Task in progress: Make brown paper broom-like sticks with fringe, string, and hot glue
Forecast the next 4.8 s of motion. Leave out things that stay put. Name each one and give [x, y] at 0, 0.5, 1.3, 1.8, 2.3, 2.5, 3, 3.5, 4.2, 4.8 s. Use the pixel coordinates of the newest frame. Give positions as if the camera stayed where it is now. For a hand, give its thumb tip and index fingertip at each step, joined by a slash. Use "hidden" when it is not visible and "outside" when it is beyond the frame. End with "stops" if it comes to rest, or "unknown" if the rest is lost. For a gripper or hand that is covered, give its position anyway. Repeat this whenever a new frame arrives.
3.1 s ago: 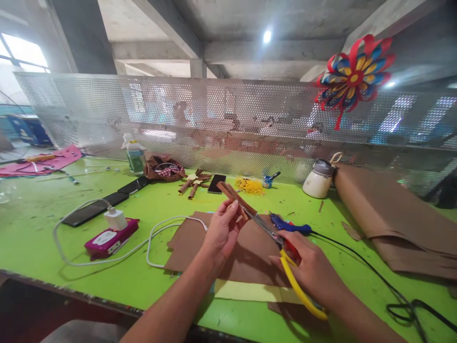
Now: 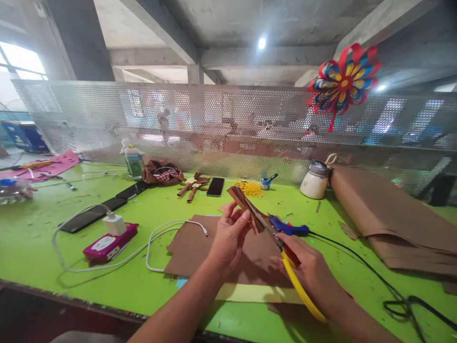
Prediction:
folded brown paper strip: [246, 209] [249, 210] [249, 210] [252, 213] [254, 215] [254, 215] [257, 216] [256, 218] [252, 213] [248, 214]
scissors with yellow and red handles: [286, 255] [284, 255] [283, 255] [280, 251] [281, 250] [282, 251] [283, 251] [288, 249] [315, 224] [318, 239]
left hand: [250, 214]/[240, 202] [254, 216]/[245, 202] [254, 215]/[244, 199] [255, 220]/[247, 201] [256, 220]/[249, 203] [257, 221]/[248, 202] [258, 221]/[250, 201] [261, 224]/[253, 201] [258, 218]/[255, 213] [257, 219]/[252, 216]
right hand: [275, 258]/[273, 239] [271, 254]/[270, 237] [270, 255]/[270, 237] [270, 249]/[266, 230] [271, 250]/[267, 233] [271, 249]/[269, 233] [270, 248]/[267, 232] [274, 248]/[272, 232] [314, 225]/[316, 218] [309, 219]/[309, 219]

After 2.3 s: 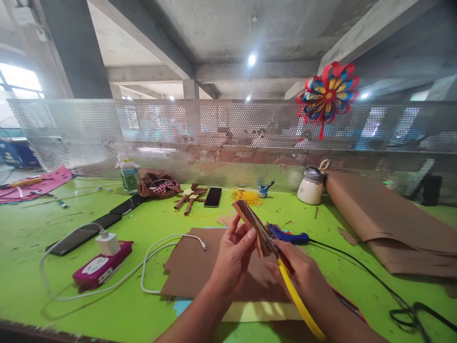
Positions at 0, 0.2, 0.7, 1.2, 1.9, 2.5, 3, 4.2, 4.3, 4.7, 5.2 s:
folded brown paper strip: [252, 227] [253, 227] [255, 228] [255, 230] [250, 224] [247, 226] [251, 225] [253, 243] [255, 241] [250, 233] [263, 242]
scissors with yellow and red handles: [281, 264] [282, 265] [283, 264] [288, 262] [314, 232] [319, 248] [327, 256] stops
left hand: [255, 232]/[247, 214] [255, 233]/[246, 213] [257, 233]/[248, 212] [260, 236]/[251, 212] [257, 230]/[253, 224] [256, 231]/[251, 227] [257, 233]/[255, 233] [245, 221]/[251, 221] [250, 224]/[259, 223] [257, 231]/[259, 228] [271, 243]/[273, 243]
right hand: [272, 263]/[267, 244] [272, 261]/[268, 245] [271, 260]/[267, 243] [275, 261]/[272, 243] [314, 232]/[315, 225] [308, 227]/[309, 226] [253, 247]/[261, 259] [259, 267]/[258, 275] [262, 264]/[258, 264] [261, 267]/[257, 251] [279, 237]/[276, 227]

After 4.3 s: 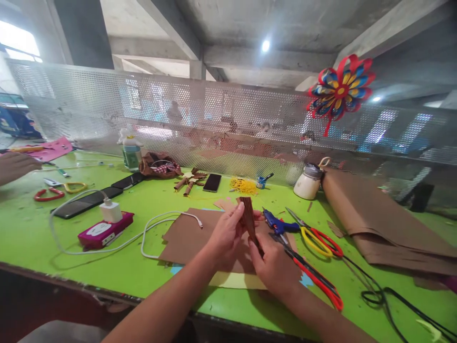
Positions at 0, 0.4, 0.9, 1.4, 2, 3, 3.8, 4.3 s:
folded brown paper strip: [249, 221] [245, 214] [256, 222] [261, 236] [261, 236] [262, 238] [259, 236] [264, 236]
left hand: [246, 204]/[255, 205] [252, 211]/[255, 210] [264, 223]/[266, 224] [273, 235]/[273, 240] [271, 237]/[274, 242] [276, 237]/[275, 244] [263, 245]/[263, 243] [273, 230]/[272, 248]
right hand: [254, 241]/[249, 241] [252, 244]/[250, 230] [272, 218]/[270, 210] [262, 219]/[259, 214] [261, 223]/[258, 215] [267, 219]/[261, 218] [266, 231]/[257, 220] [269, 227]/[261, 217]

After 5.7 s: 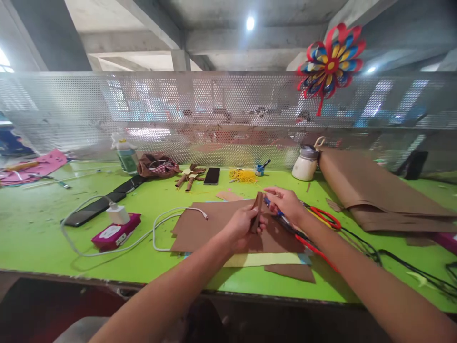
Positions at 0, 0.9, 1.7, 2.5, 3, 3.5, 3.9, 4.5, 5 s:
folded brown paper strip: [256, 212] [241, 212] [240, 210] [240, 196] [191, 162] [219, 184] [244, 197] [238, 198] [236, 196]
thin yellow string: hidden hidden [248, 156] [265, 177] [280, 194] [276, 201] [271, 210] [265, 222] [245, 241]
left hand: [258, 208]/[263, 210] [242, 205]/[245, 209] [243, 202]/[244, 208] [245, 192]/[249, 192] [196, 164]/[200, 163] [221, 182]/[225, 182] [246, 196]/[252, 198] [241, 195]/[245, 198] [239, 194]/[242, 195]

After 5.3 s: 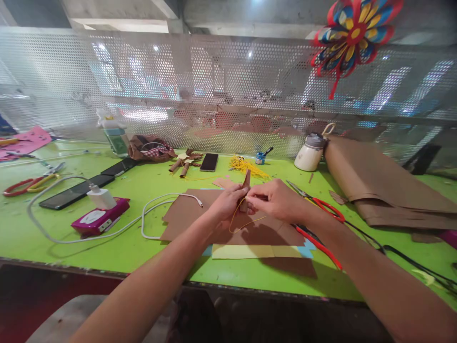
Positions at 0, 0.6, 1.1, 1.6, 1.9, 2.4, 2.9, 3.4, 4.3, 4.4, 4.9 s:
folded brown paper strip: [243, 190] [249, 195] [252, 199] [253, 199] [252, 199] [254, 198] [260, 194] [254, 187] [235, 177] [236, 178] [232, 181]
thin yellow string: [236, 212] [258, 217] [256, 215] [253, 221] [253, 222] [253, 225] [253, 226] [248, 218] [238, 208] [238, 209] [231, 216]
left hand: [252, 191]/[253, 192] [253, 195]/[257, 194] [261, 195]/[263, 200] [260, 193]/[260, 204] [258, 194]/[256, 208] [260, 197]/[260, 211] [262, 197]/[268, 198] [258, 190]/[264, 187] [240, 179]/[242, 173] [240, 181]/[243, 174] [236, 183]/[240, 180]
right hand: [250, 200]/[253, 211] [261, 188]/[262, 197] [261, 186]/[259, 189] [261, 184]/[260, 186] [260, 183]/[260, 186] [261, 182]/[262, 183] [269, 172]/[270, 177] [262, 175]/[260, 181] [248, 196]/[244, 200] [244, 201]/[242, 205] [237, 232]/[239, 239]

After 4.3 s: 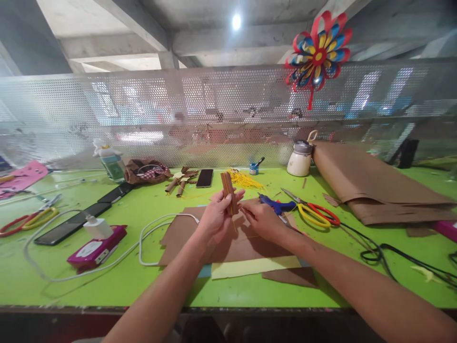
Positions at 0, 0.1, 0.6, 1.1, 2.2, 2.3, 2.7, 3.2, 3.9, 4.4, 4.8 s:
folded brown paper strip: [229, 193] [230, 194] [227, 197] [228, 198] [235, 206] [234, 206] [238, 205] stops
thin yellow string: [235, 224] [235, 224] [228, 232] [232, 246] [235, 249] [235, 248] [237, 251] stops
blue hot glue gun: [275, 204] [275, 204] [275, 204] [275, 204] [285, 186] [282, 187] [274, 194] stops
left hand: [233, 195]/[235, 189] [234, 196]/[236, 190] [231, 199]/[234, 195] [233, 198]/[236, 197] [239, 207]/[241, 205] [238, 207]/[240, 205] [241, 208]/[244, 206] [245, 209]/[246, 208] stops
right hand: [244, 210]/[240, 214] [240, 216]/[239, 220] [236, 249]/[239, 255] [257, 290]/[249, 290] [283, 194]/[277, 192] [282, 193]/[275, 194] [275, 198]/[269, 205] [274, 195]/[272, 205] stops

